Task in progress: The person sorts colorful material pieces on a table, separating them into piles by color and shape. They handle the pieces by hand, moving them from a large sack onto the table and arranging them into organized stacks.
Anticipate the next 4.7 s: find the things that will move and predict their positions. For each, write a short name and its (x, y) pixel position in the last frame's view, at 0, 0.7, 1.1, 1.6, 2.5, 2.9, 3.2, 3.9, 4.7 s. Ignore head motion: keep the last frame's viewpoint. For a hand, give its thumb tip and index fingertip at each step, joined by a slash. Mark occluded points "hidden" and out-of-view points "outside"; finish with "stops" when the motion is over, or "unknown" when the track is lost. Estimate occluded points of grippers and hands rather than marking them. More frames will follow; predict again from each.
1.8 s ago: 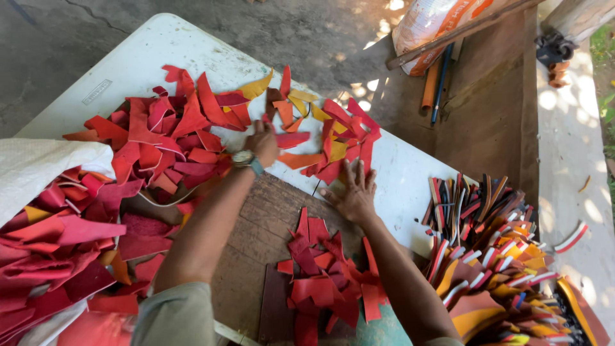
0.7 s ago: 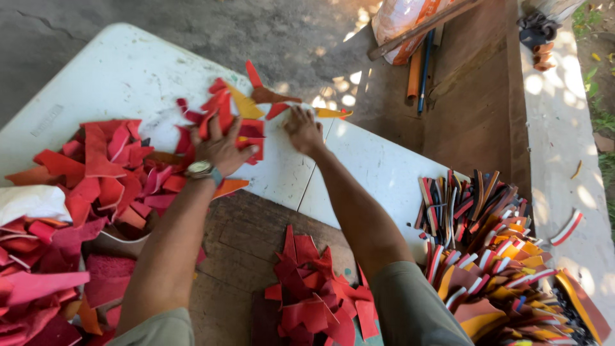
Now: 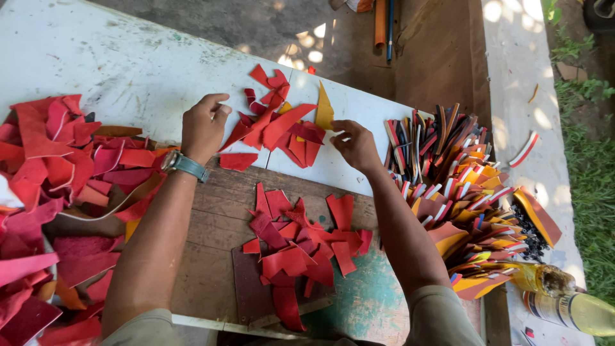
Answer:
large red tapered leather piece: hidden hidden hidden hidden (334, 150) (348, 139) (351, 191) (311, 276) (311, 276)
small yellow leather strip: hidden (337, 170) (337, 170) (337, 170) (337, 170) (337, 170) (337, 170) (319, 151) (321, 134)
red wedge leather piece: hidden hidden hidden hidden (250, 157) (255, 155) (272, 153) (232, 97) hidden
red four-sided leather piece: hidden (371, 123) (300, 266) (300, 266) hidden hidden hidden hidden hidden
left hand: (231, 109)/(227, 94) (259, 114)/(263, 114) (262, 183)/(257, 161) (268, 126)/(261, 123) (250, 164)/(238, 148) (242, 151)/(245, 143) (258, 153)/(261, 139) (222, 106)/(220, 96) (255, 111)/(250, 106)
right hand: (332, 140)/(334, 124) (376, 152)/(371, 141) (348, 191)/(348, 169) (324, 146)/(327, 141) (348, 169)/(354, 156) (356, 150)/(352, 151) (362, 206)/(361, 202) (316, 152)/(325, 125) (330, 142)/(326, 130)

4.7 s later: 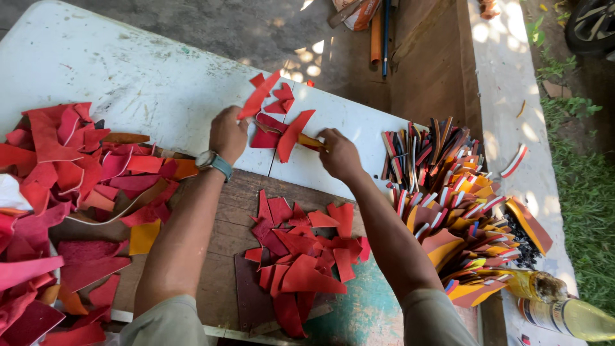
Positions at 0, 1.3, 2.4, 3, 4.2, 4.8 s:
small yellow leather strip: (311, 142) (332, 170) hidden hidden hidden hidden
left hand: (249, 120)/(244, 114) (241, 166)/(244, 162) (133, 268)/(93, 230) (91, 155)/(20, 115) (183, 174)/(187, 143) (263, 135)/(257, 122)
right hand: (324, 149)/(319, 138) (332, 172)/(336, 160) (265, 103)/(272, 77) (246, 205)/(243, 157) (334, 134)/(335, 109) (360, 143)/(362, 131)

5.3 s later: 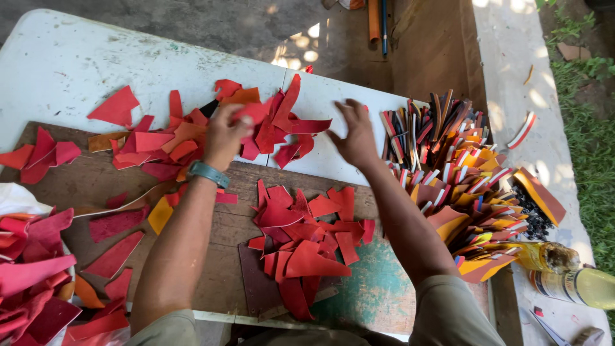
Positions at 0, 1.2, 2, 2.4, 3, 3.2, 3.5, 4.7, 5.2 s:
light orange pointed leather piece: (184, 135) (184, 135) (184, 135) (184, 135) (233, 113) (180, 102) (174, 105) (144, 123) (144, 123)
left hand: (256, 121)/(252, 111) (177, 166)/(163, 145) (217, 122)/(222, 114) (191, 157)/(183, 148) (223, 116)/(219, 115) (182, 101)/(174, 90) (168, 123)/(163, 106) (233, 138)/(229, 137) (218, 124)/(199, 97)
right hand: (327, 133)/(336, 102) (287, 149)/(284, 131) (317, 117)/(323, 107) (277, 147)/(276, 136) (329, 156)/(333, 137) (348, 175)/(376, 124) (338, 180)/(367, 124) (305, 123)/(326, 79) (314, 168)/(320, 140)

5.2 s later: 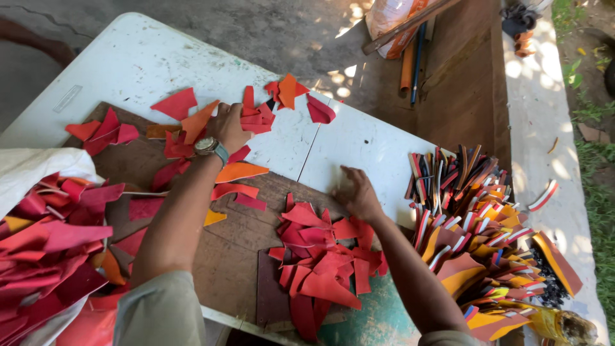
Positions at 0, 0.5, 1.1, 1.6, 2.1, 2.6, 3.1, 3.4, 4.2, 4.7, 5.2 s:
red triangular leather piece: (176, 104) (176, 104) (176, 104) (176, 104) (176, 104) (176, 104) (277, 110) stops
light orange pointed leather piece: (198, 121) (198, 121) (198, 121) (198, 121) (198, 121) (198, 121) (308, 133) (310, 138) stops
pinkish red long leather piece: hidden hidden hidden hidden hidden hidden hidden hidden (291, 149) (309, 156) hidden
pinkish red square leather piece: hidden hidden hidden hidden hidden hidden hidden hidden (348, 198) (341, 329) (341, 329)
left hand: (251, 135)/(239, 108) (299, 98)/(300, 104) (256, 162)/(253, 126) (298, 128)/(299, 107) (219, 100)/(219, 91) (216, 153)/(183, 124) (282, 166)/(287, 127) (268, 182)/(263, 150) (271, 151)/(269, 151) (290, 167)/(289, 166) (282, 215)/(269, 198)
right hand: (334, 189)/(344, 165) (333, 191)/(339, 174) (333, 191)/(338, 174) (337, 190)/(340, 173) (336, 191)/(340, 175) (327, 189)/(332, 169) (325, 161)/(329, 160) (307, 175)/(317, 155) (355, 195)/(350, 191) (328, 212)/(324, 194) (367, 235)/(363, 223)

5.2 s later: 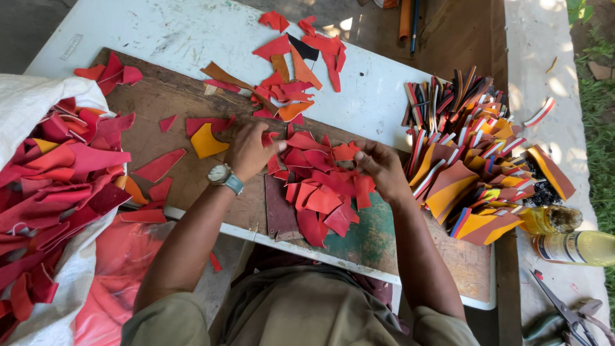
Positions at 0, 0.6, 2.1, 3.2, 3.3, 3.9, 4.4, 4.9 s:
yellow notched leather piece: (207, 142) (207, 142) (207, 142) (245, 125) (239, 126) (239, 126) (239, 126) (269, 93)
long brown leather strip: (228, 78) (228, 78) (228, 78) (228, 78) (228, 78) (224, 70) (224, 37) (224, 37)
left hand: (280, 144)/(267, 130) (226, 162)/(192, 135) (283, 135)/(285, 132) (241, 108)/(244, 111) (224, 113)/(220, 109) (216, 117)/(214, 106) (233, 115)/(223, 101) (217, 113)/(211, 104)
right hand: (357, 154)/(355, 147) (368, 176)/(369, 167) (288, 105)/(283, 103) (352, 188)/(344, 182) (355, 192)/(345, 163) (275, 124)/(274, 112) (283, 118)/(281, 109) (288, 97)/(280, 101)

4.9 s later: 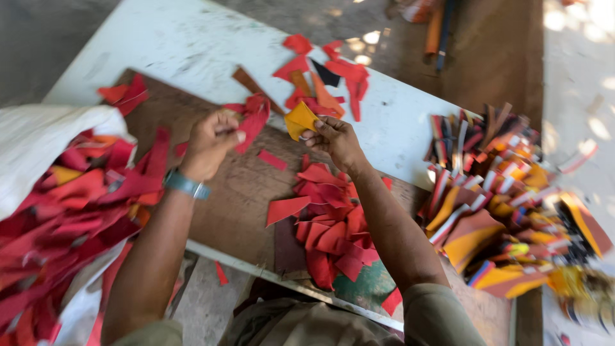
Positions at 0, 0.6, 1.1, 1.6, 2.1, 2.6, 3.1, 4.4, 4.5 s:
yellow notched leather piece: (300, 119) (300, 96) (261, 101) (287, 99) (316, 80) (305, 109) stops
bright orange triangular leather piece: (329, 136) (329, 136) (332, 117) (355, 110) (357, 90) (342, 85) (342, 85) (345, 79) hidden
crimson leather strip: hidden hidden (325, 124) (325, 124) (325, 124) (319, 128) (340, 127) (342, 134) (342, 134)
small red folded leather scrap: hidden hidden hidden hidden hidden (259, 104) (262, 97) (238, 130) (243, 128)
left hand: (246, 138)/(241, 128) (293, 86)/(291, 81) (253, 102)/(246, 76) (279, 83)/(279, 85) (302, 59)/(301, 61) (255, 139)/(231, 108) (268, 104)/(259, 98) (235, 109)/(223, 106) (244, 96)/(232, 90)
right hand: (318, 124)/(309, 126) (361, 112)/(361, 96) (341, 122)/(340, 110) (366, 104)/(363, 106) (371, 96)/(366, 95) (332, 140)/(332, 129) (358, 137)/(359, 132) (339, 103)/(340, 101) (346, 98)/(343, 99)

